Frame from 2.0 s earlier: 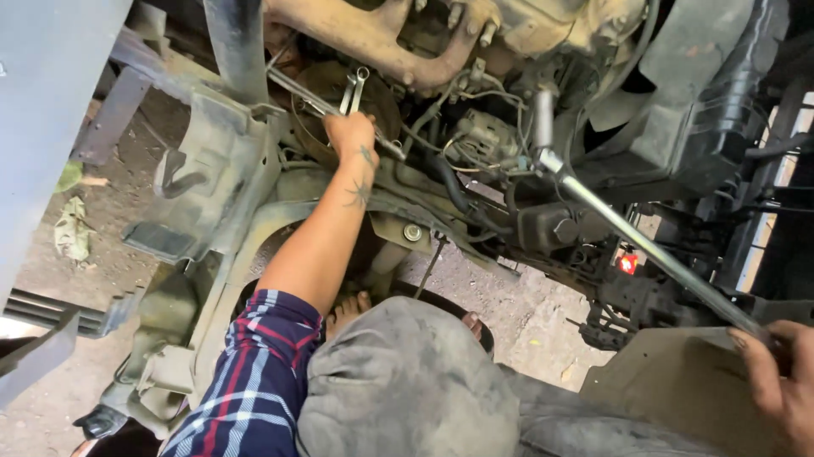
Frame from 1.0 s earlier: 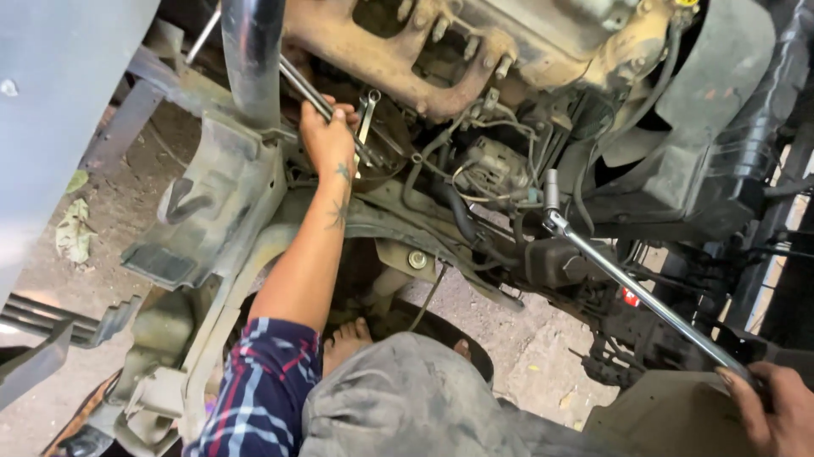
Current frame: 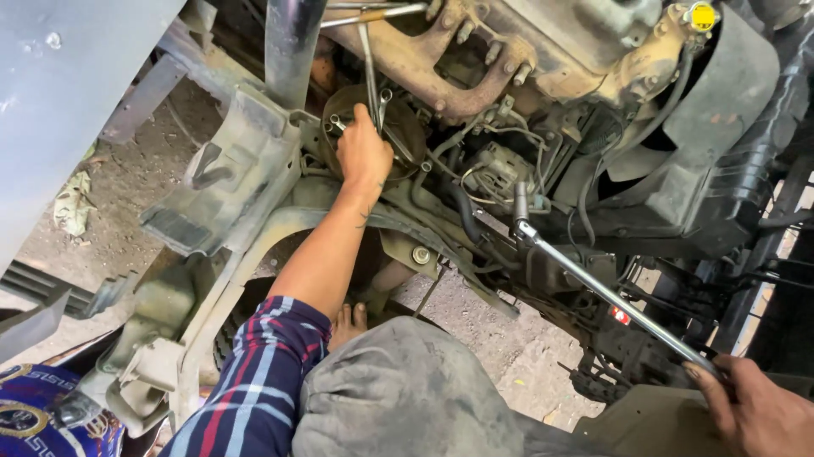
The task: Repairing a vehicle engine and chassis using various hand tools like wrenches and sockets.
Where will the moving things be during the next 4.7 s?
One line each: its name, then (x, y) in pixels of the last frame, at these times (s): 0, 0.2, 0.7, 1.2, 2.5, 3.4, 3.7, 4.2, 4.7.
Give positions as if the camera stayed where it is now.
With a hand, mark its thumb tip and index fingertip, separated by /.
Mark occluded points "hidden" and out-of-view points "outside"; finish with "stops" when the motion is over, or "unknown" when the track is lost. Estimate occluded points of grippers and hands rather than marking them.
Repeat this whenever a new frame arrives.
long breaker bar with socket: (621, 302) (621, 302) (619, 292) (581, 229) (552, 244) (402, 260) (251, 295) (205, 271) (259, 209)
T-handle socket wrench: (369, 70) (374, 66) (352, 69) (349, 78) stops
T-handle socket wrench: (365, 61) (367, 66) (344, 72) (346, 81) stops
left hand: (374, 143)/(365, 121) (371, 137)/(362, 112) (373, 112)/(338, 79) (510, 105)/(523, 117) (465, 154)/(471, 158) (344, 150)/(346, 123) (8, 317)/(57, 341) (67, 250)/(88, 222) (259, 175)/(239, 151)
right hand: (694, 371)/(718, 357) (695, 367)/(716, 358) (697, 359)/(723, 351) (647, 306)/(664, 282) (626, 290)/(653, 285) (464, 335)/(478, 334) (408, 278)/(403, 272) (413, 173)/(414, 156) (409, 157)/(411, 143)

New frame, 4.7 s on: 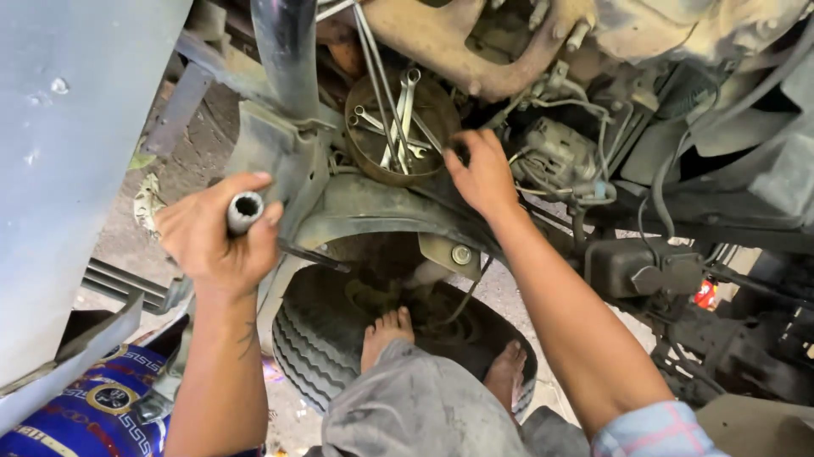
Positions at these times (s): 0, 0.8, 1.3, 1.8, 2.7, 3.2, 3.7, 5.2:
large combination wrench: hidden hidden hidden (421, 111) (388, 157) (628, 88) (649, 29) (657, 44)
left hand: (278, 212)/(258, 184) (287, 238)/(273, 203) (278, 240)/(267, 200) (263, 236)/(256, 202) (261, 236)/(254, 201) (264, 237)/(255, 201) (266, 238)/(257, 203) (276, 234)/(263, 197)
right hand: (448, 151)/(450, 134) (416, 101)/(423, 102) (397, 109)/(403, 111) (414, 112)/(409, 123) (390, 155)/(378, 146) (640, 75)/(621, 69) (670, 14)/(658, 17) (690, 28)/(670, 32)

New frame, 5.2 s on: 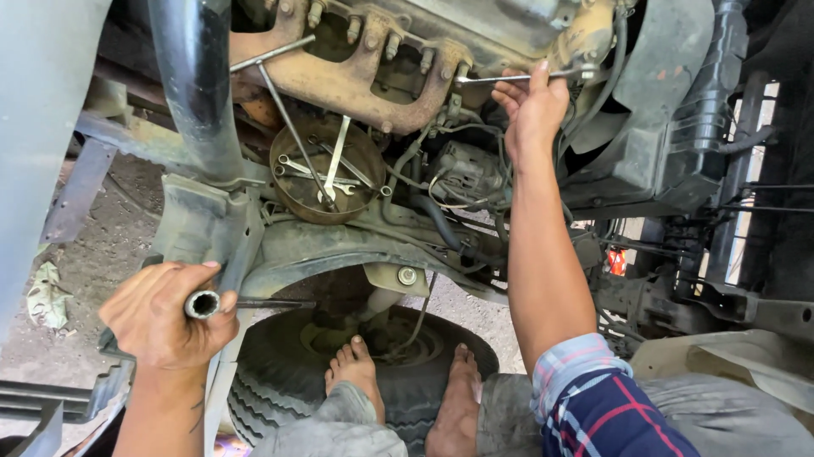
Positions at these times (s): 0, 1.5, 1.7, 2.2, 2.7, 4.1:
large combination wrench: (524, 77) hidden (442, 53) (437, 154) (311, 149) (315, 197)
shiny combination wrench: (337, 155) (337, 155) (337, 155) (337, 155) (337, 155) (357, 178)
right hand: (543, 64)/(531, 67) (493, 73)/(501, 96) (472, 78)/(489, 81) (449, 155)/(453, 149) (325, 158)/(312, 139) (374, 160)/(372, 162)

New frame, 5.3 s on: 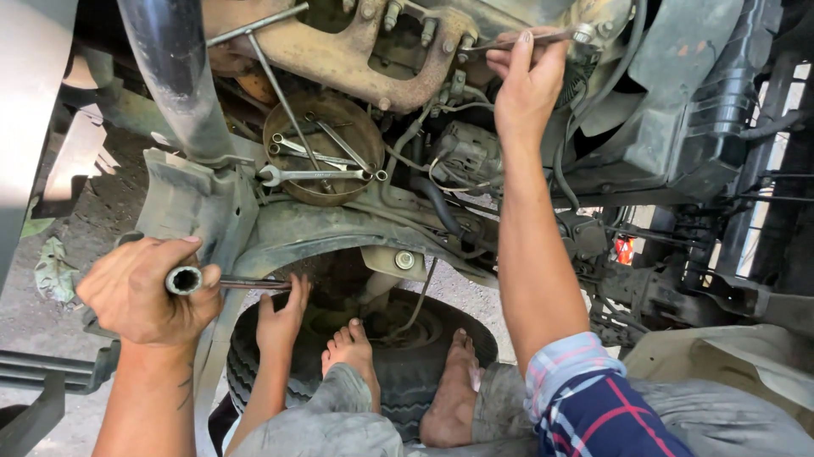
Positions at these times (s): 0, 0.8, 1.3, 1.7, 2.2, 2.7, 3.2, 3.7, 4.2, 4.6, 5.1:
long breaker bar with socket: (232, 282) (275, 326) (253, 394) hidden hidden hidden hidden hidden hidden hidden hidden
shiny combination wrench: (521, 42) (510, 65) (509, 77) (527, 90) (630, 49) (663, 41) (551, 58) (530, 47) (523, 24) (530, 26) (539, 29)
left hand: (210, 274)/(189, 239) (324, 216)/(306, 192) (304, 232)/(288, 200) (445, 128)/(443, 82) (506, 56)/(481, 50) (501, 68)/(515, 18) (482, 78)/(472, 63) (488, 69)/(477, 56) (488, 57)/(485, 41) (472, 52)/(468, 49) (476, 66)/(496, 27)
right hand: (529, 37)/(525, 38) (530, 48)/(518, 38) (524, 57)/(519, 48) (516, 56)/(512, 52) (556, 16)/outside (612, 26)/(600, 18) (533, 84)/(532, 86) (522, 72)/(536, 75) (522, 45)/(530, 39) (485, 44)/(492, 31) (552, 48)/(562, 49)

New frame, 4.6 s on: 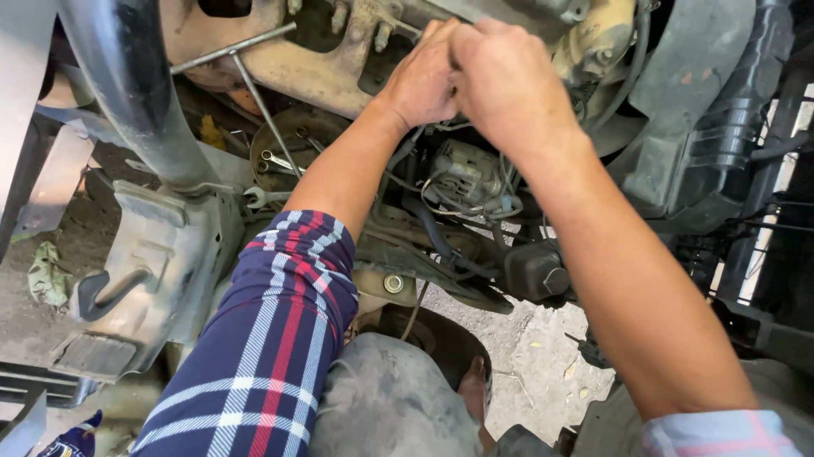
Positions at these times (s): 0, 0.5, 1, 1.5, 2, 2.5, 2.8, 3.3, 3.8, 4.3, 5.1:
shiny combination wrench: (506, 83) (519, 88) (520, 103) (510, 72) (502, 74) (552, 164) (540, 227) (352, 238) (324, 163) (320, 166) (324, 177)
left hand: (461, 83)/(456, 81) (466, 97)/(485, 60) (462, 93)/(469, 74) (464, 93)/(468, 78) (474, 87)/(469, 74) (474, 102)/(462, 82) (475, 136)/(489, 108) (341, 274)/(342, 267) (301, 213)/(307, 188) (305, 180)/(318, 160) (321, 175)/(331, 171)
right hand: (472, 79)/(479, 67) (542, 85)/(553, 87) (543, 104)/(552, 107) (505, 68)/(514, 64) (488, 74)/(488, 63) (601, 176)/(610, 176) (566, 271)/(571, 258) (573, 224)/(572, 212) (589, 241)/(588, 234) (593, 246)/(589, 240) (592, 251)/(587, 242)

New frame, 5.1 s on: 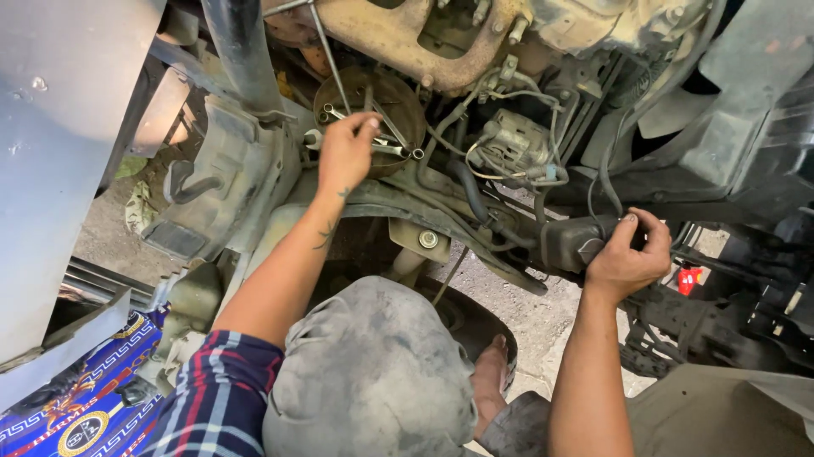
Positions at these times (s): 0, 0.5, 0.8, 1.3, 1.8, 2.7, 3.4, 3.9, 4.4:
large combination wrench: (375, 146) (319, 140) (360, 145) (349, 145) stops
left hand: (372, 122)/(383, 121) (363, 145)/(367, 135) (342, 137)/(349, 126) (357, 218)/(362, 213) (216, 177)/(189, 155) (346, 355)/(331, 320) (430, 294)/(430, 284) (132, 398)/(110, 397) (204, 377)/(174, 331)
right hand: (635, 222)/(631, 213) (637, 229)/(632, 219) (638, 232)/(631, 217) (634, 237)/(625, 219) (611, 209)/(601, 202) (619, 190)/(617, 184) unknown

